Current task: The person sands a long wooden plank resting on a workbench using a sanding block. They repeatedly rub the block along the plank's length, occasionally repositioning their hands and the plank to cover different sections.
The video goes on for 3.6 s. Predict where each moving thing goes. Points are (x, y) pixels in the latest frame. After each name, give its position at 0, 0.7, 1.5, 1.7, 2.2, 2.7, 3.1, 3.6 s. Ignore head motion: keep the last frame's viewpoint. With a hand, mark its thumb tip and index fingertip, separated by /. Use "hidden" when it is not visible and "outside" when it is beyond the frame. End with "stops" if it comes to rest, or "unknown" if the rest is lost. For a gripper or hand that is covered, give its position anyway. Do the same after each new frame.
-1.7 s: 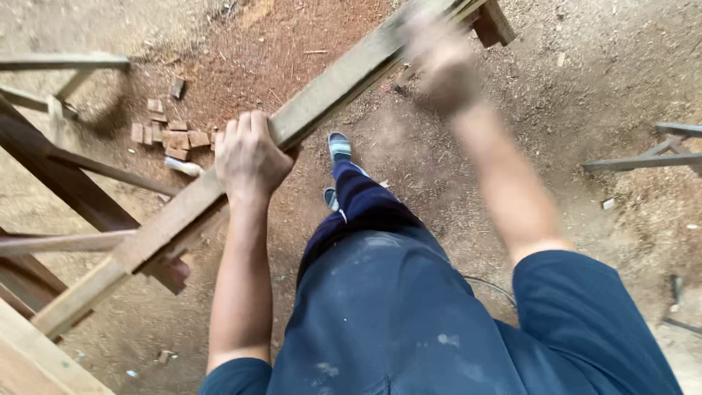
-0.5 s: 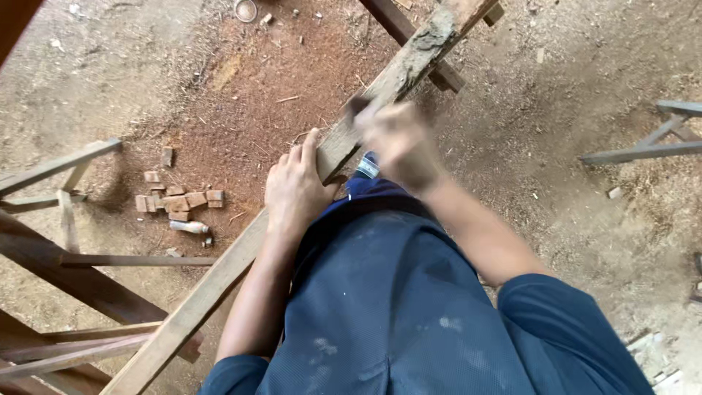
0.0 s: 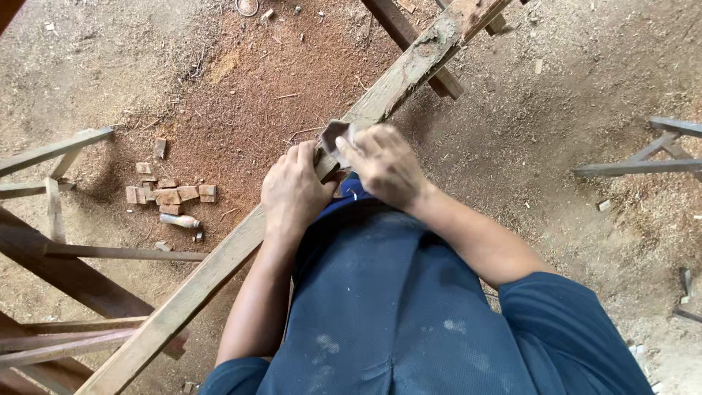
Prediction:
long wooden plank: (307, 178) (315, 164) (311, 164) (311, 163) stops
folded gray sandpaper: (338, 140) (469, 22) (337, 123) (450, 31) (483, 14) (399, 47) (457, 29) (379, 111)
left hand: (340, 180)/(310, 140) (336, 177)/(308, 154) stops
right hand: (360, 136)/(360, 136) (433, 32)/(425, 41) (365, 115)/(353, 103) (402, 66)/(385, 49) (492, 25)/(495, 9) (408, 42)/(419, 33) (455, 27)/(452, 31) (384, 112)/(381, 108)

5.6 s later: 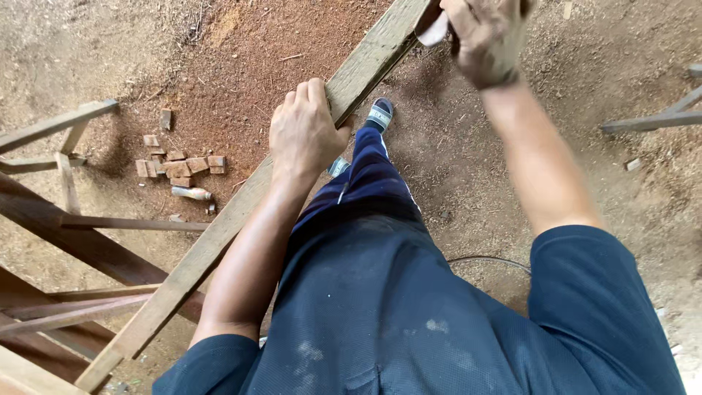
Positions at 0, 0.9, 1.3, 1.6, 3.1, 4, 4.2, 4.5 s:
long wooden plank: (313, 123) (317, 129) (328, 115) (303, 135) (303, 129) (295, 139) stops
folded gray sandpaper: (434, 24) outside (377, 72) outside outside outside outside (373, 39)
left hand: (349, 122)/(322, 101) (339, 138)/(304, 122) (370, 130)/(323, 83) (376, 96)/(333, 75) (366, 91)/(329, 77) (370, 98)/(326, 82) stops
right hand: (431, 21)/(422, 14) outside (411, 39)/(401, 41) (445, 4)/(433, 9) outside outside outside outside

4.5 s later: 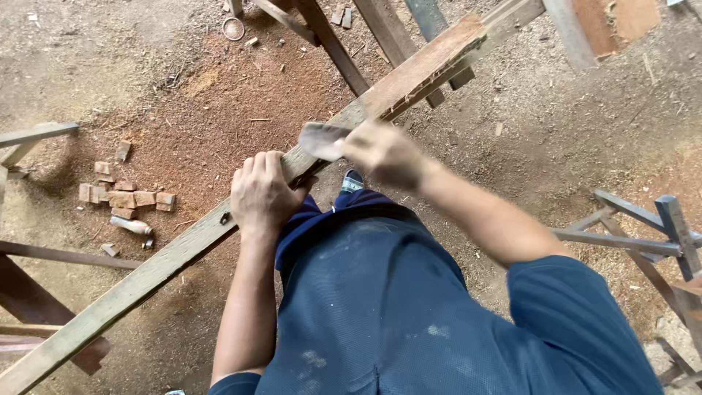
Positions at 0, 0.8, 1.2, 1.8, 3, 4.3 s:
long wooden plank: (241, 203) (244, 206) (247, 204) (250, 206) (262, 203) (279, 195)
folded gray sandpaper: (322, 140) (460, 22) (488, 32) (482, 20) (361, 113) (416, 70)
left hand: (319, 181)/(279, 164) (314, 184)/(278, 161) (319, 180)/(283, 165) (324, 185)/(285, 168) (282, 218)/(244, 183) (282, 219)/(278, 208)
right hand: (361, 116)/(354, 116) (449, 29)/(437, 41) (498, 27)/(486, 34) (494, 35)/(492, 34) (405, 104)/(380, 104) (402, 89)/(397, 108)

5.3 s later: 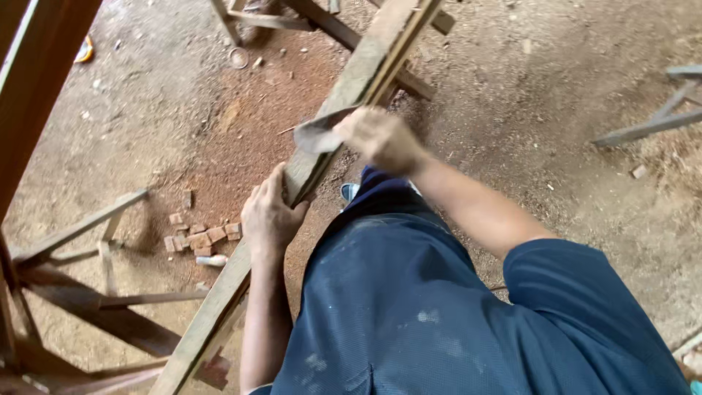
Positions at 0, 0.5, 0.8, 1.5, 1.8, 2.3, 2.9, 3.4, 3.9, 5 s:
long wooden plank: (291, 184) (290, 188) (276, 201) (243, 168) (243, 150) (244, 139) (243, 143) (238, 135) (237, 140) (235, 164)
folded gray sandpaper: (320, 133) (384, 28) (348, 96) outside outside outside outside outside outside (420, 17)
left hand: (311, 200)/(279, 162) (318, 201)/(280, 165) (317, 196)/(277, 166) (371, 16)/(350, 29) (359, 25)/(344, 30) (370, 21)/(340, 11) (364, 23)/(338, 12) (362, 19)/(338, 5) (361, 18)/(333, 6) (374, 2)/outside
right hand: (404, 57)/(391, 83) (389, 14)/(380, 38) (380, 49)/(373, 53) outside outside outside outside outside outside (435, 13)/(435, 10)

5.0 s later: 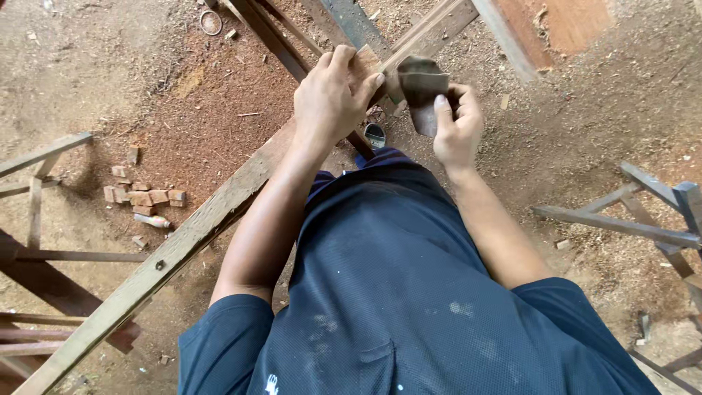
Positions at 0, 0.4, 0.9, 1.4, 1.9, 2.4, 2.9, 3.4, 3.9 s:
long wooden plank: (197, 230) (205, 228) (191, 234) (205, 207) (195, 213) (192, 208) (195, 205) (197, 206) (209, 208)
folded gray sandpaper: (422, 92) (460, 86) (357, 53) (284, 104) (238, 142) (199, 197) (176, 225) (232, 154) (365, 110)
left hand: (378, 77)/(349, 54) (300, 172)/(261, 131) (267, 207)/(233, 190) (223, 224)/(186, 211) (221, 222)/(191, 207) (231, 197)/(183, 181) (227, 200)/(188, 197) (231, 206)/(185, 202) (247, 224)/(202, 191)
right hand: (438, 95)/(439, 90) (452, 102)/(461, 86) (378, 47)/(371, 43) (294, 118)/(297, 126) (275, 134)/(255, 127) (247, 145)/(234, 147) (207, 199)/(203, 193) (270, 149)/(251, 129) (370, 121)/(373, 100)

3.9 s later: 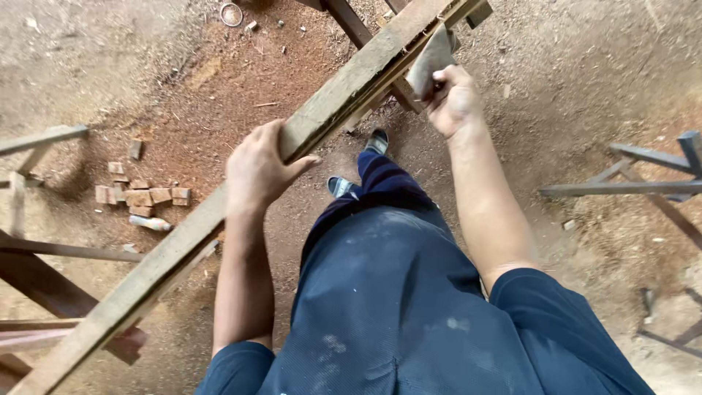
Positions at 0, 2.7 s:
long wooden plank: (285, 145) (257, 182)
left hand: (322, 160)/(278, 130) (337, 128)/(316, 122)

